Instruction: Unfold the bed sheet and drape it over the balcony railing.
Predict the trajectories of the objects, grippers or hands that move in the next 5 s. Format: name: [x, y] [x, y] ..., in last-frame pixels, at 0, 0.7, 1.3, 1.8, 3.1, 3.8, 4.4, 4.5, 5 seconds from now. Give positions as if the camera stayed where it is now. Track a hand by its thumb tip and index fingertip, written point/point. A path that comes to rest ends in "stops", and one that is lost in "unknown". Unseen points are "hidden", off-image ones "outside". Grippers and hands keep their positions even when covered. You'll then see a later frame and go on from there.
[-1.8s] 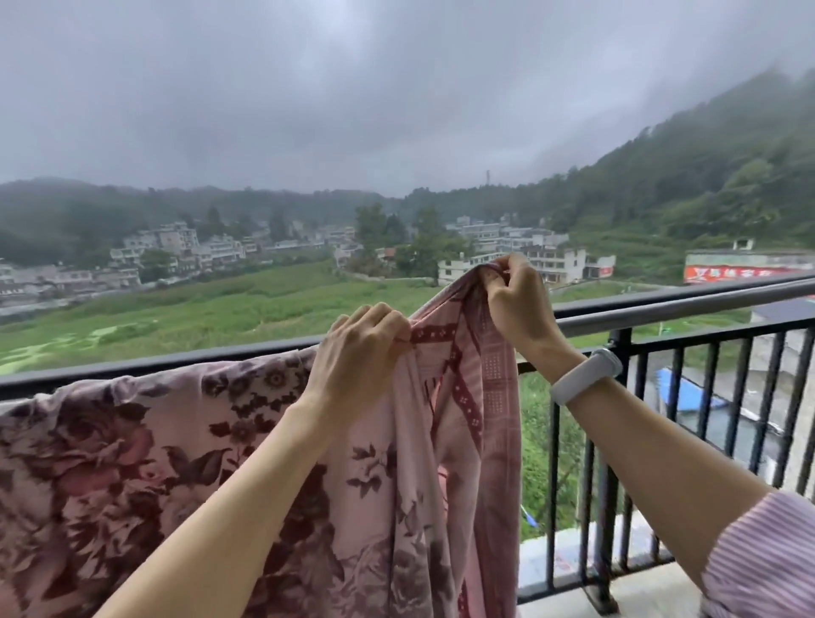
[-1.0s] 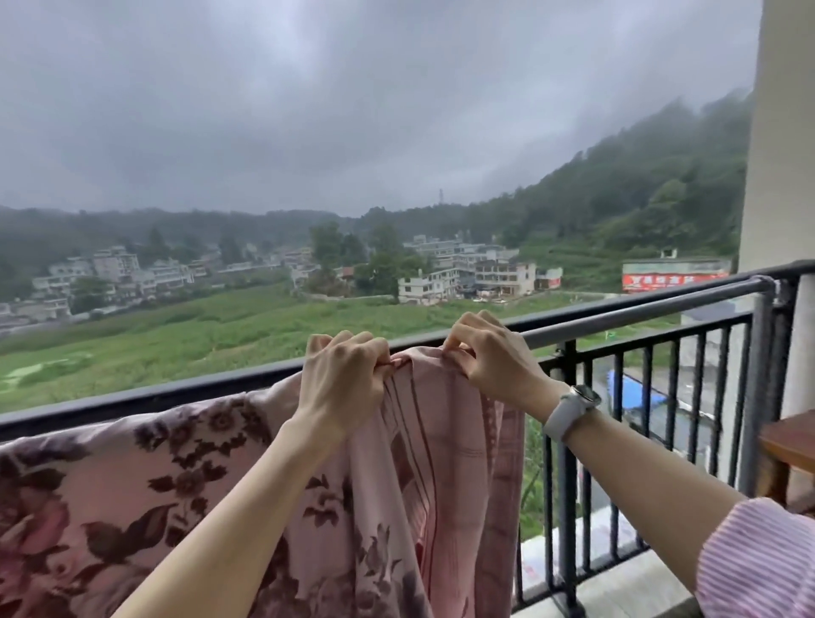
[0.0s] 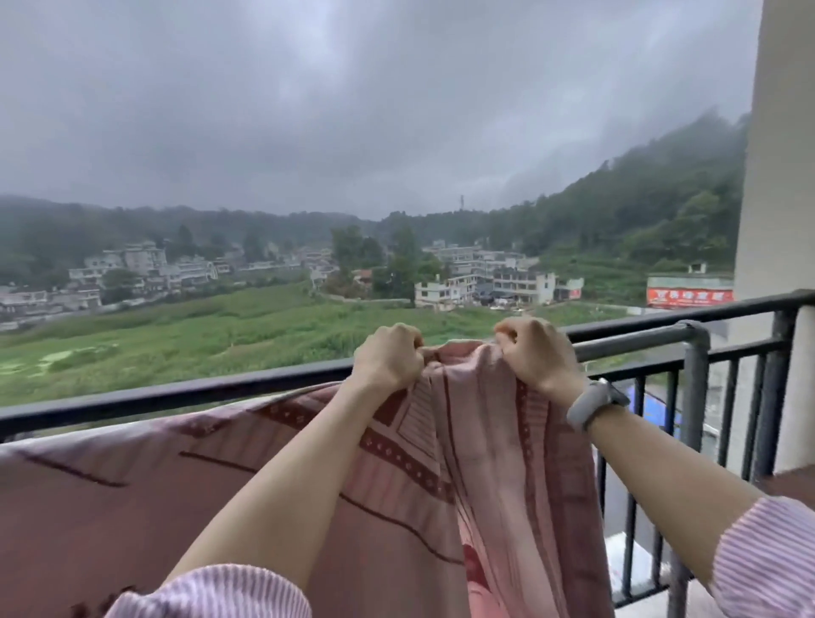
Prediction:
pink floral bed sheet: [369, 497] [343, 557] [373, 528] [413, 427] [571, 443] [583, 450] [604, 468] [620, 483] [689, 507]
left hand: [427, 350]/[421, 354] [443, 359]/[433, 352] [452, 353]/[438, 354] [458, 304]/[451, 294] [628, 320]/[606, 311] [715, 392]/[735, 347] [707, 375]/[716, 376] [697, 381]/[704, 381] [781, 433]/[767, 436]
right hand: [498, 334]/[493, 331] [489, 407]/[493, 404] [516, 383]/[529, 375] [543, 273]/[533, 266] [651, 266]/[646, 266] [721, 394]/[729, 402] [768, 528]/[764, 531] [801, 535]/[805, 540] outside

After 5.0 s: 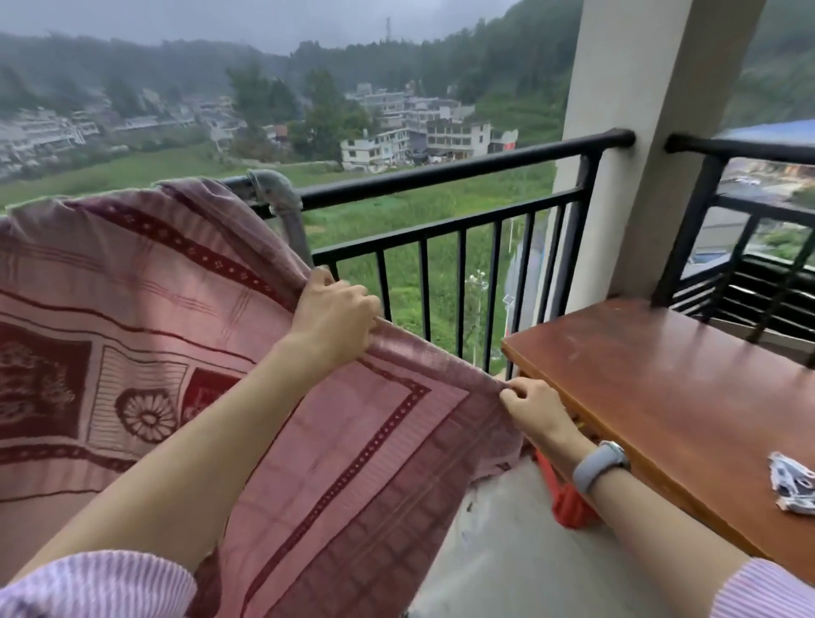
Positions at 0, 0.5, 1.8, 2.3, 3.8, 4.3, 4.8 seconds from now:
pink floral bed sheet: [255, 408] [169, 439] [250, 247] [91, 351] [46, 333] [24, 413] outside
left hand: [378, 311]/[371, 315] [337, 315]/[304, 298] [259, 119]/[257, 101] [129, 176]/[110, 151] [110, 152]/[101, 147] [215, 282]/[152, 240] [111, 249]/[94, 199]
right hand: [503, 395]/[494, 402] [403, 352]/[392, 360] [297, 138]/[308, 113] [199, 183]/[187, 142] [218, 112]/[219, 139] [227, 288]/[275, 259] [266, 283]/[279, 267]

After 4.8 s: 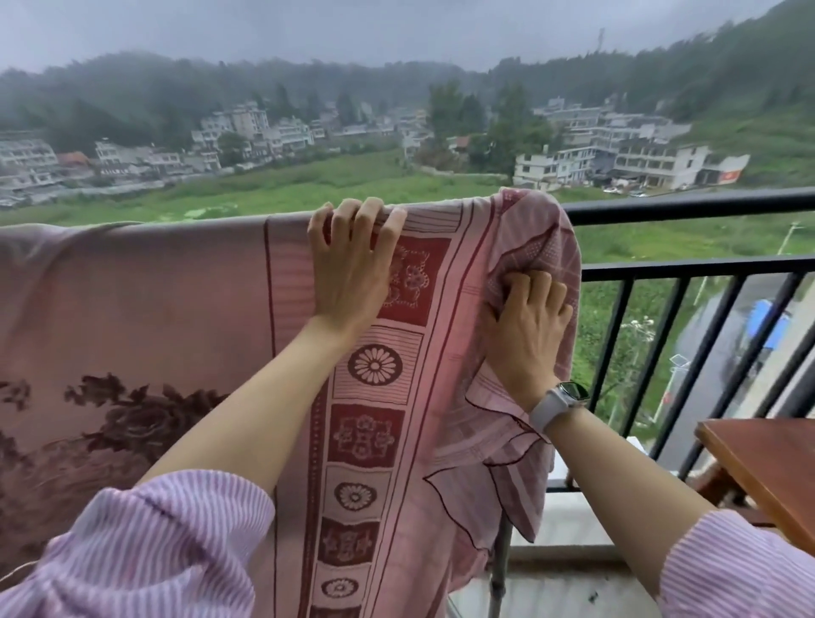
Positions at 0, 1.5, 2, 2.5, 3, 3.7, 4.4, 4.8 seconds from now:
pink floral bed sheet: [274, 395] [392, 263] [373, 272] [307, 353] [311, 395] [352, 309] [374, 365] [395, 251]
left hand: [383, 248]/[391, 206] [520, 52]/[506, 54] [455, 174]/[446, 177] [424, 233]/[425, 200] [429, 209]/[430, 204] [468, 172]/[462, 177] [466, 202]/[466, 198] [499, 7]/[482, 5]
right hand: [493, 303]/[510, 290] [542, 125]/[539, 132] [477, 155]/[475, 152] [500, 236]/[532, 178] [557, 244]/[559, 251] [544, 146]/[530, 143] [618, 247]/[600, 258] [683, 39]/[648, 55]

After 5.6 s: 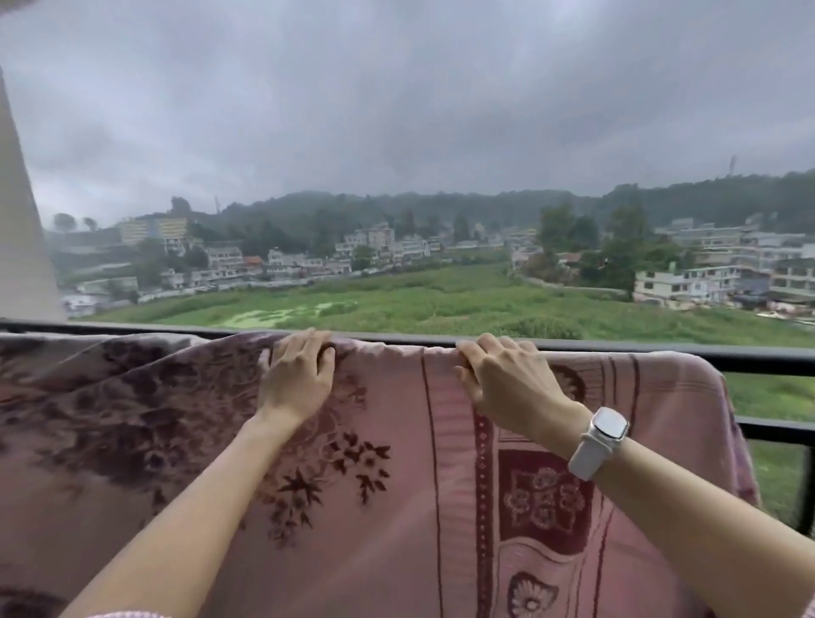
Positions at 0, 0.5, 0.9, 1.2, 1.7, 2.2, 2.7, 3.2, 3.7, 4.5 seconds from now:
pink floral bed sheet: [369, 471] [166, 453] [159, 408] [176, 418] [55, 433] outside outside outside outside outside
left hand: [326, 346]/[326, 331] [136, 350]/[146, 338] [125, 282]/[130, 283] [180, 326]/[183, 336] [34, 347]/[49, 331] outside outside outside outside outside
right hand: [453, 362]/[456, 343] [221, 338]/[232, 316] [229, 285]/[232, 284] [208, 308]/[231, 327] [79, 332]/[96, 325] outside outside outside outside outside

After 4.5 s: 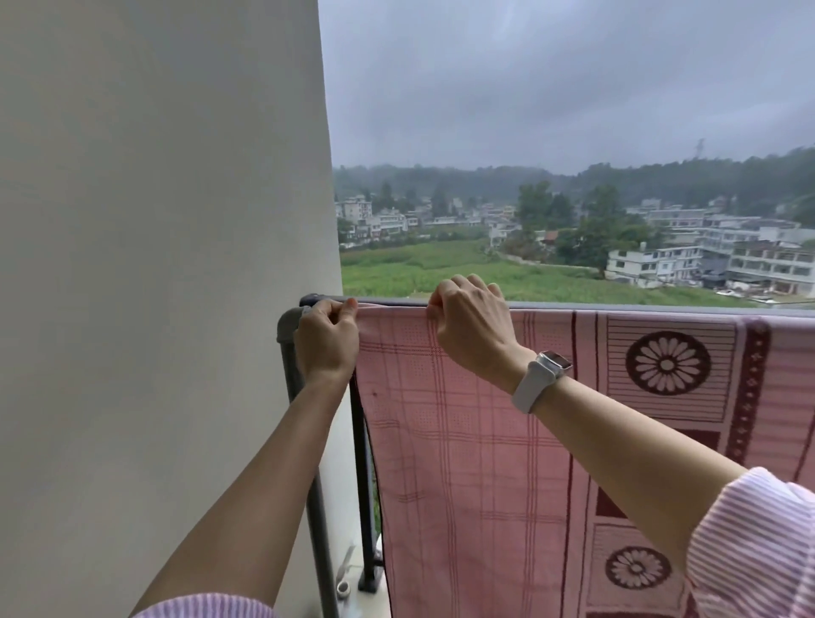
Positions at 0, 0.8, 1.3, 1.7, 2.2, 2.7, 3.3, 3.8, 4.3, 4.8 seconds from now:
pink floral bed sheet: [579, 465] [474, 444] [476, 470] [558, 479] [558, 479] [558, 479] [558, 479] [558, 479] outside outside
left hand: [347, 294]/[353, 314] [254, 299]/[259, 302] [256, 369]/[264, 377] [281, 403]/[237, 392] [397, 337]/[391, 312] [695, 330]/[668, 306] outside outside outside outside
right hand: [435, 301]/[437, 305] [345, 301]/[346, 303] [378, 348]/[355, 311] [401, 473]/[376, 446] [554, 358]/[540, 321] outside outside outside outside outside

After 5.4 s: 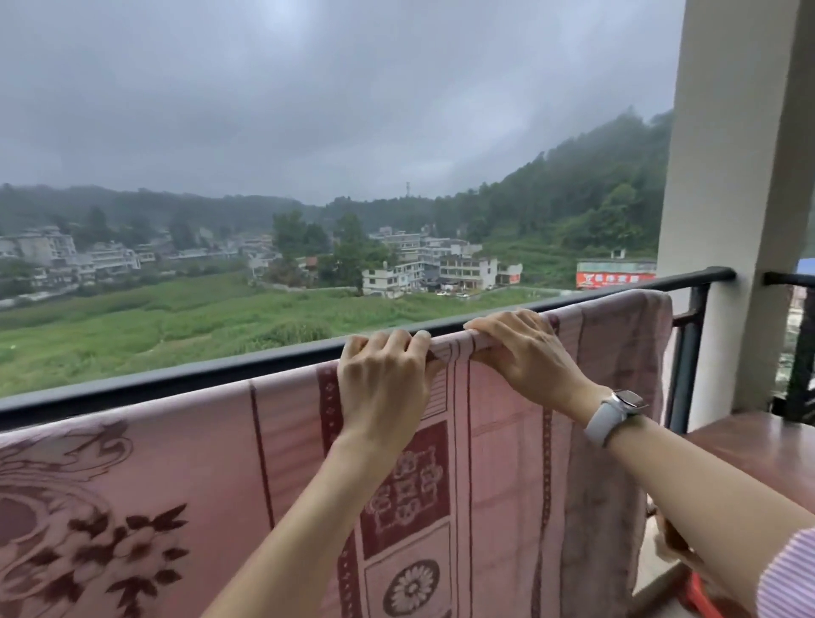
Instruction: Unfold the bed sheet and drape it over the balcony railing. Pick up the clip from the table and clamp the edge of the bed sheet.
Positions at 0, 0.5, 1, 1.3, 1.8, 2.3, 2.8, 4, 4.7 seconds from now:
pink floral bed sheet: [369, 484] [510, 414] [556, 402] [549, 413] [566, 412] [612, 502] stops
white plastic clip: hidden hidden hidden hidden hidden outside outside [805, 502] [715, 483]
left hand: [436, 367]/[419, 351] [599, 305]/[596, 295] [661, 284]/[634, 289] [657, 303]/[636, 289] [686, 314]/[681, 293] outside/[799, 520] outside [781, 489]/[791, 478] [706, 485]/[700, 476]
right hand: [472, 354]/[468, 327] [655, 307]/[656, 305] [673, 310]/[681, 321] [667, 314]/[638, 293] [669, 337]/[659, 327] outside outside [804, 501]/[784, 487] [729, 489]/[720, 481]

